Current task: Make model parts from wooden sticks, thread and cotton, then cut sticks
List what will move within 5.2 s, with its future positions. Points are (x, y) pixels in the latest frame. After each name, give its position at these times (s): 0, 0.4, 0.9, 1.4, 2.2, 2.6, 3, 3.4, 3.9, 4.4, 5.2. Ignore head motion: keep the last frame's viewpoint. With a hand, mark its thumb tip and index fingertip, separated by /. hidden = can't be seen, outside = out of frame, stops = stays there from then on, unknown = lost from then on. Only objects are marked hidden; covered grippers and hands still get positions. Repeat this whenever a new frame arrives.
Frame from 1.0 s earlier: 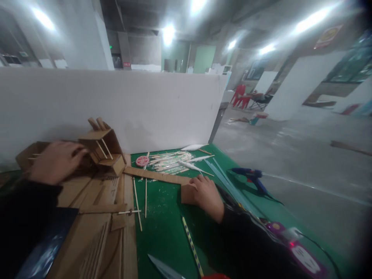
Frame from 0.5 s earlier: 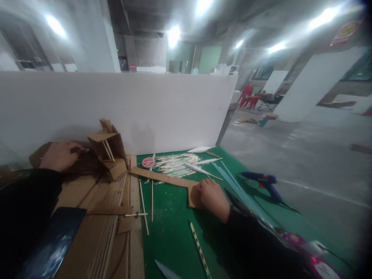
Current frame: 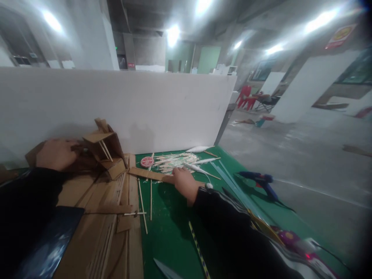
cardboard box model with two prongs: (106, 151) (106, 151) (113, 144) (120, 147) (152, 163) (152, 190) (151, 193) (155, 144) (133, 144) (133, 145) (142, 147)
short wooden stick with thread: (135, 214) (135, 214) (135, 214) (135, 214) (135, 214) (135, 214) (135, 214) (135, 214) (135, 214) (143, 208) (178, 225)
right hand: (172, 179)/(172, 173) (170, 180)/(170, 173) (169, 173)/(169, 175) (164, 188)/(168, 192) (159, 196)/(161, 191) (167, 189)/(168, 174) (174, 179)/(171, 179) (157, 128)/(149, 127) (131, 136)/(118, 131) (145, 151)/(131, 137) (193, 225)/(191, 227)

